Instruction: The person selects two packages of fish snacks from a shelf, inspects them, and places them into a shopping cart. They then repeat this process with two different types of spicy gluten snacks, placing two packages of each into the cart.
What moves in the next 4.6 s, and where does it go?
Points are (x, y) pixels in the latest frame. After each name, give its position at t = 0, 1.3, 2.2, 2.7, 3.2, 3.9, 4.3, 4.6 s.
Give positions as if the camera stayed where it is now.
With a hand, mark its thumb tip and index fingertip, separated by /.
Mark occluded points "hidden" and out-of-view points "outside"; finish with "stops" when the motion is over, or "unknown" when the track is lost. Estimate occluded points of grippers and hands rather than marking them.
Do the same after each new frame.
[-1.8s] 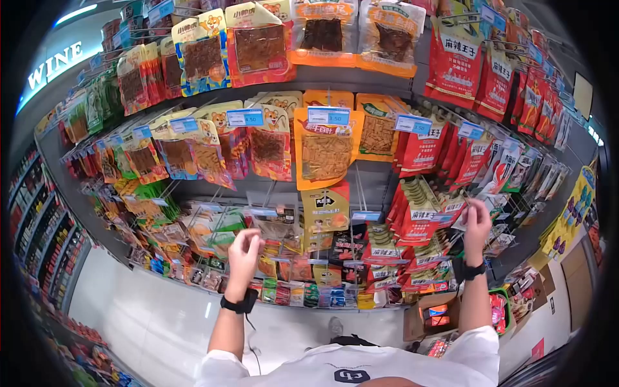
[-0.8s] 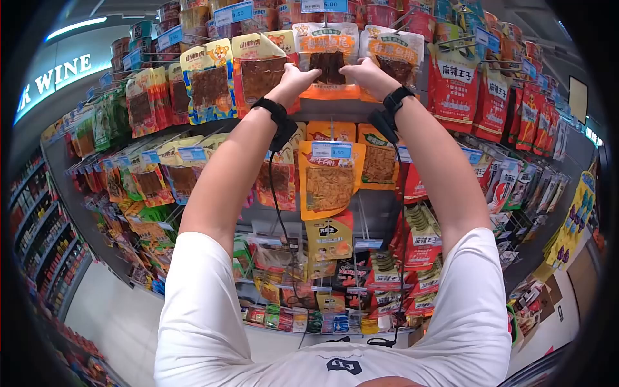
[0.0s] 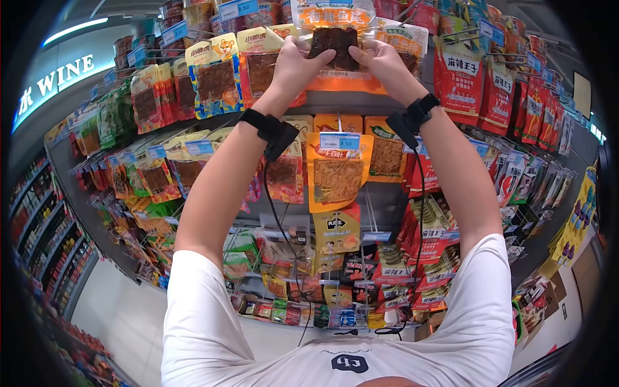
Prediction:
orange and white spicy fish tail packet: (334, 41) (390, 258) (452, 279) (459, 283) (488, 297) (492, 312) (481, 330) (485, 345)
orange and white spicy fish tail packet: hidden (360, 245) (395, 284) (408, 285) (450, 290) (458, 289) (456, 302) (465, 317)
left hand: (333, 55)/(303, 47) (360, 257)/(366, 250) (375, 286)/(379, 278) (387, 286)/(393, 278) (433, 289)/(439, 282) (442, 280)/(446, 277) (442, 288)/(449, 288) (456, 314)/(461, 304)
right hand: (350, 48)/(353, 49) (403, 264)/(405, 257) (462, 286)/(462, 280) (469, 291)/(469, 284) (496, 304)/(496, 299) (495, 320)/(497, 318) (486, 340)/(485, 337) (485, 351)/(484, 346)

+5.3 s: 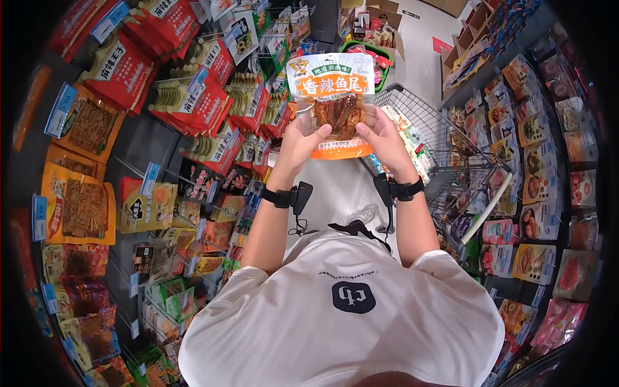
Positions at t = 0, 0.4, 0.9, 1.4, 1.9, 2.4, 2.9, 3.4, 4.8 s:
orange and white spicy fish tail packet: (363, 88) (369, 74) (367, 98) (349, 100) (327, 104) (329, 108) (355, 104) (414, 83) (472, 130)
orange and white spicy fish tail packet: (334, 106) (353, 107) (376, 108) (397, 110) (390, 110) (393, 112) (410, 112) (454, 103) (471, 133)
left hand: (330, 126)/(321, 104) (352, 121)/(344, 93) (339, 100)/(324, 75) (339, 107)/(326, 95) (308, 105)/(306, 99) (309, 109)/(307, 102) (336, 103)/(335, 95) (401, 80)/(396, 74) (465, 142)/(465, 129)
right hand: (356, 124)/(356, 106) (339, 117)/(356, 85) (384, 112)/(377, 98) (398, 114)/(387, 103) (408, 112)/(398, 104) (410, 113)/(400, 104) (429, 113)/(418, 105) (472, 107)/(463, 100) (468, 131)/(471, 134)

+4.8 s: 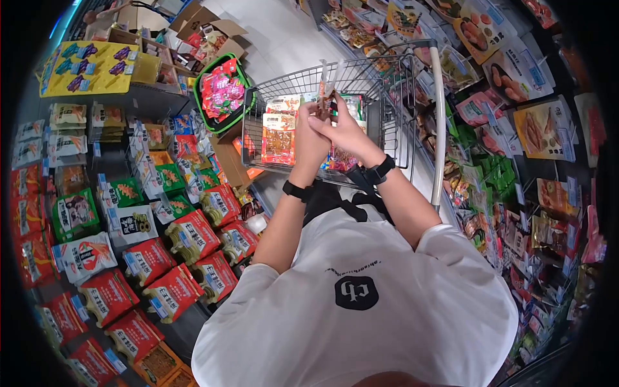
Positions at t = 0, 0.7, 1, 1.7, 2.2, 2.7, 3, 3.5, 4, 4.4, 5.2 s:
orange and white spicy fish tail packet: (327, 97) (334, 127) (337, 134) (344, 110) (344, 121) stops
wire shopping cart: (340, 121) (340, 121) (340, 121) (340, 121) (340, 121) (327, 120) (321, 120) (317, 125) stops
left hand: (329, 120)/(314, 107) (325, 127)/(321, 121) (328, 136)/(325, 124) (338, 119)/(331, 112) (312, 131)/(311, 132) (277, 222)/(280, 222) (316, 275)/(315, 276) (309, 285)/(314, 283) (311, 291)/(313, 290) (301, 282)/(304, 279) (303, 279)/(306, 277)
right hand: (312, 121)/(329, 95) (341, 124)/(339, 121) (338, 131)/(338, 131) (350, 114)/(358, 105) (341, 150)/(342, 149) (322, 173)/(323, 176) (316, 185)/(322, 177) (323, 176)/(321, 169) (326, 176)/(326, 170) (319, 180)/(318, 175) (326, 185)/(327, 179)

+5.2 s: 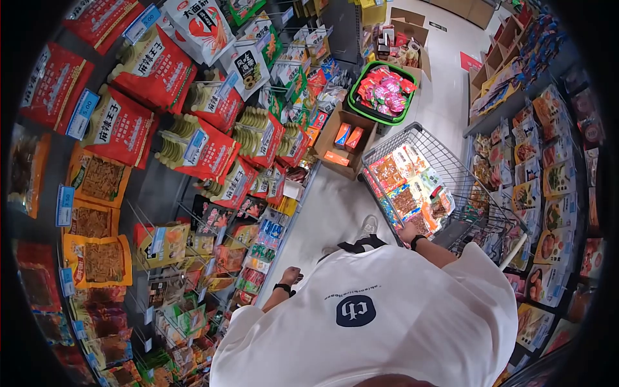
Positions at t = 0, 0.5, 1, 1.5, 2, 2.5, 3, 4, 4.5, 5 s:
wire shopping cart: (433, 195) (429, 203) (422, 209) (421, 217) (423, 231) (413, 243) (391, 257) (354, 256) (333, 262) (323, 283)
left hand: (299, 267)/(300, 268) (293, 272)/(294, 273) (295, 279)/(297, 281) (306, 274)/(306, 273) (330, 277)/(330, 275) (335, 282)/(333, 275) (334, 279)/(338, 268) (330, 304)/(328, 298) (328, 314)/(329, 309) (337, 327)/(335, 323)
right hand: (398, 230)/(400, 227) (393, 238)/(398, 237) (391, 251)/(392, 245) (382, 260)/(385, 252) (378, 267)/(379, 259) (375, 283)/(375, 273) (366, 302)/(365, 291) (365, 300)/(357, 295) (364, 301)/(355, 299) (363, 309)/(352, 310)

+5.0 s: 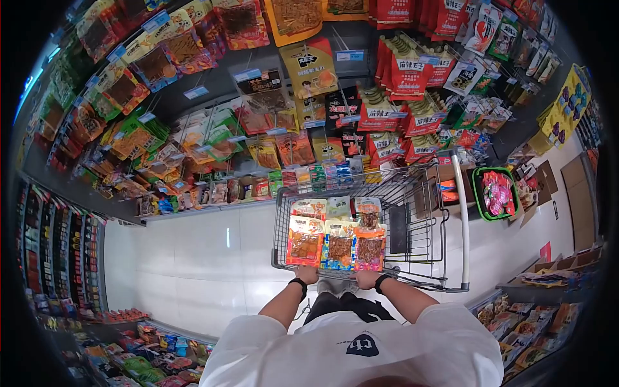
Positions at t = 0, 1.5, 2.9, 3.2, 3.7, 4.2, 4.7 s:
wire shopping cart: (363, 232) (330, 274) (287, 252) (288, 252) (342, 232) (330, 215) (330, 215)
left hand: (317, 277)/(317, 273) (313, 300)/(307, 298) (330, 272)/(327, 269) (328, 265)/(325, 262) (338, 252)/(320, 251) (375, 221)/(367, 219) (400, 111)/(397, 108)
right hand: (358, 284)/(348, 277) (389, 257)/(383, 254) (369, 176)/(366, 161) (435, 216)/(434, 215) (464, 220)/(461, 221) (472, 201)/(470, 205) (498, 105)/(494, 101)

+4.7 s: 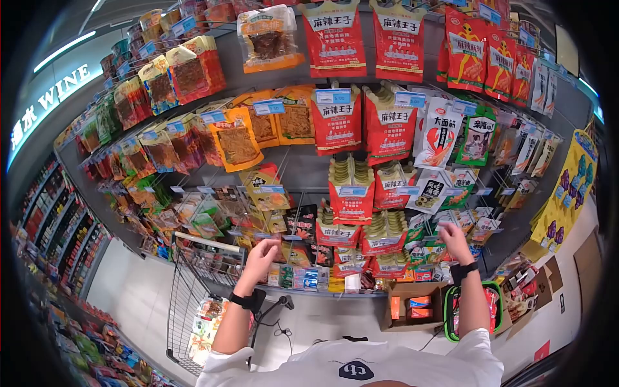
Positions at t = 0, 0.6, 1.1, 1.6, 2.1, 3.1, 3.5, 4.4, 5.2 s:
orange and white spicy fish steak packet: (269, 39) (269, 39) (270, 39) (270, 37) (261, 32) (287, 173) (333, 228) (378, 253) (386, 250)
orange and white spicy fish steak packet: hidden hidden hidden hidden hidden (236, 172) (273, 241) (327, 266) (337, 261)
left hand: (276, 247)/(280, 244) (237, 113)/(240, 103) (247, 54)/(230, 47) (250, 42)/(242, 44) (235, 35)/(232, 39) (249, 183)/(248, 179) (254, 246)/(262, 242) (306, 273)/(312, 268) (318, 267)/(322, 260)
right hand: (442, 230)/(440, 226) (355, 101)/(351, 90) (270, 34)/(293, 27) (263, 36)/(273, 39) (255, 23)/(269, 20) (279, 187)/(290, 166) (333, 239)/(341, 225) (395, 258)/(394, 251) (400, 261)/(398, 252)

